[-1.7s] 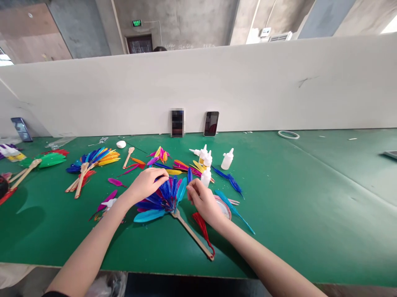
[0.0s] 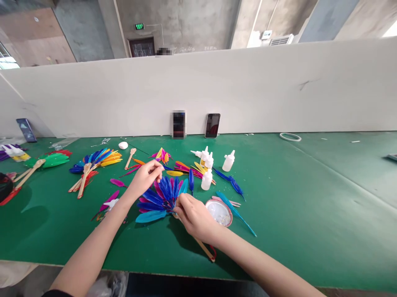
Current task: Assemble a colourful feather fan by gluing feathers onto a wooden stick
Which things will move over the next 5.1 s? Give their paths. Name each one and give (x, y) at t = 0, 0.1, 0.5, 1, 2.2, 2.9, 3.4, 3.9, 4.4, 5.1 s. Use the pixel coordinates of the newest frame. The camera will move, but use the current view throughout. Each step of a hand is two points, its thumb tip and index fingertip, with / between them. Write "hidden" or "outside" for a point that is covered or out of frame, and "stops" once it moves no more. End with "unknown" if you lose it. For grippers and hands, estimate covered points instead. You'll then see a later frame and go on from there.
dark blue feather: (165, 167) (154, 161) (133, 151) (135, 151) stops
left hand: (164, 167)/(162, 172) (155, 160)/(155, 165) (135, 152)/(137, 155) stops
right hand: (176, 206)/(178, 213) (173, 210)/(172, 216) (146, 206)/(140, 212) (131, 204)/(127, 208) (132, 199)/(130, 202) (128, 196)/(132, 204) (127, 203)/(123, 208) (126, 203)/(126, 206) (123, 202)/(127, 206) (127, 207)/(124, 209)

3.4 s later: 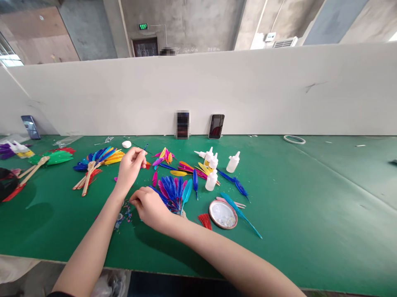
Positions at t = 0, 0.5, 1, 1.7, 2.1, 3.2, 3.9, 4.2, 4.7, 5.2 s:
dark blue feather: (144, 149) (145, 149) (143, 149) (144, 149) (145, 149) (141, 148) (143, 160) (161, 164) (161, 182) (169, 180)
left hand: (146, 151)/(147, 156) (147, 152)/(148, 156) (144, 151)/(145, 155) (145, 151)/(146, 155) (146, 151)/(147, 155) (142, 150)/(142, 155) (152, 157)/(151, 161) (161, 166)/(162, 167) (168, 166)/(165, 171) (175, 171)/(167, 174)
right hand: (133, 201)/(129, 206) (133, 201)/(132, 204) (130, 199)/(133, 204) (134, 205)/(130, 207) (127, 203)/(131, 209) (122, 204)/(131, 209) (135, 196)/(138, 199) (204, 168)/(203, 161) (214, 187)/(211, 181) (207, 178)/(209, 174)

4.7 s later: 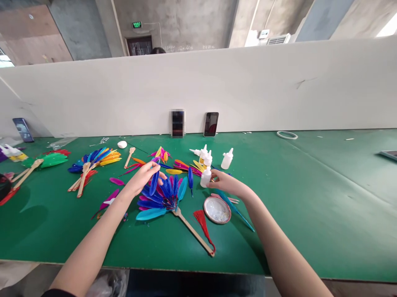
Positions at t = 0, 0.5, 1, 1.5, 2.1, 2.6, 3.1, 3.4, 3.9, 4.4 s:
dark blue feather: (154, 181) (162, 179) (170, 189) (177, 192) (178, 192) (183, 194) stops
white glue bottle with yellow label: (206, 177) (206, 171) (205, 167) (206, 173) (203, 171) (208, 169) (204, 170) stops
left hand: (162, 165)/(158, 170) (169, 169)/(161, 173) (176, 183)/(176, 184) (183, 189)/(180, 194) (184, 190)/(182, 193) (188, 193)/(185, 197) stops
right hand: (207, 184)/(205, 178) (200, 175)/(202, 171) (206, 165)/(208, 167) (208, 161)/(200, 164) (202, 166)/(197, 164) (209, 162)/(202, 163) (205, 166)/(200, 163) (204, 166)/(200, 163) (201, 169)/(198, 164) (202, 169)/(200, 166)

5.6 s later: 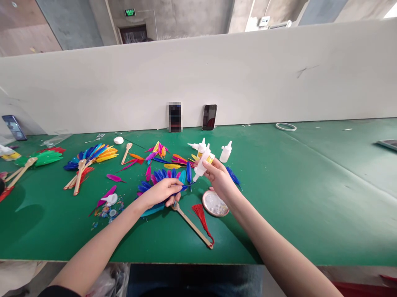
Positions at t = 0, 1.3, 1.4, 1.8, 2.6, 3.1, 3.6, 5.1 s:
dark blue feather: (182, 188) (180, 186) (179, 186) (177, 182) (166, 167) (168, 168) (165, 178) (149, 158)
white glue bottle with yellow label: (203, 164) (201, 165) (204, 163) (203, 163) (211, 160) (195, 167) (204, 162) (202, 170)
left hand: (183, 187)/(183, 191) (183, 186)/(182, 188) (182, 184)/(182, 187) (181, 182)/(181, 184) (168, 166)/(168, 171) (170, 167)/(167, 172) (172, 172)/(168, 176) (150, 153)/(153, 151)
right hand: (202, 160)/(200, 158) (198, 162)/(197, 159) (201, 160)/(201, 156) (200, 161)/(200, 157) (213, 155)/(214, 158) (196, 163)/(192, 167) (200, 163)/(201, 159) (171, 212)/(179, 207)

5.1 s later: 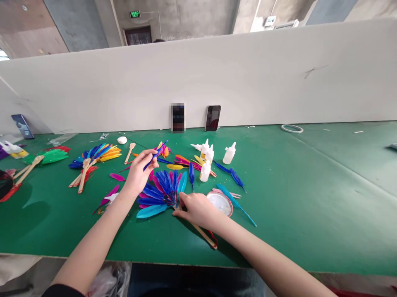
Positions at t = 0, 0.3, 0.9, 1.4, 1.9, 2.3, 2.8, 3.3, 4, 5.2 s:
colourful feather fan with wooden handle and red tassel: (171, 200) (174, 190) (184, 171) (181, 175) (179, 177) stops
dark blue feather: (153, 158) (141, 153) (143, 158) (148, 152) (154, 158) (157, 161) (157, 162) (157, 162) stops
left hand: (154, 154)/(156, 152) (138, 146)/(145, 146) (149, 155)/(150, 157) (152, 152)/(151, 155) (156, 156)/(155, 160) (158, 158)/(156, 162) (159, 158)/(157, 159) (159, 157)/(153, 162) (159, 156)/(153, 164) (163, 159)/(155, 166)
right hand: (174, 213)/(182, 208) (179, 197)/(184, 196) (185, 181)/(191, 183) (181, 185)/(189, 186) (179, 186)/(187, 188) (178, 187)/(187, 189) (178, 186)/(185, 189) (178, 185)/(186, 190) (179, 185)/(186, 189) (179, 182)/(190, 191)

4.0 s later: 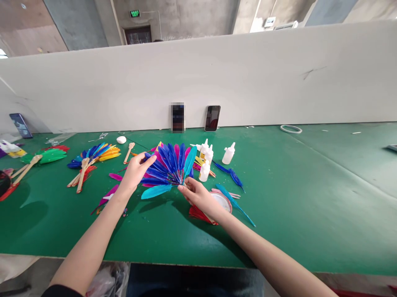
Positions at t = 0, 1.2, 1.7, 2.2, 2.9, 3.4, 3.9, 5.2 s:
left hand: (158, 156)/(152, 164) (162, 159)/(154, 166) (164, 160)/(157, 166) (165, 161)/(163, 163) (165, 161)/(165, 161) (164, 160)/(162, 162) (159, 156)/(157, 163) (163, 159)/(158, 163)

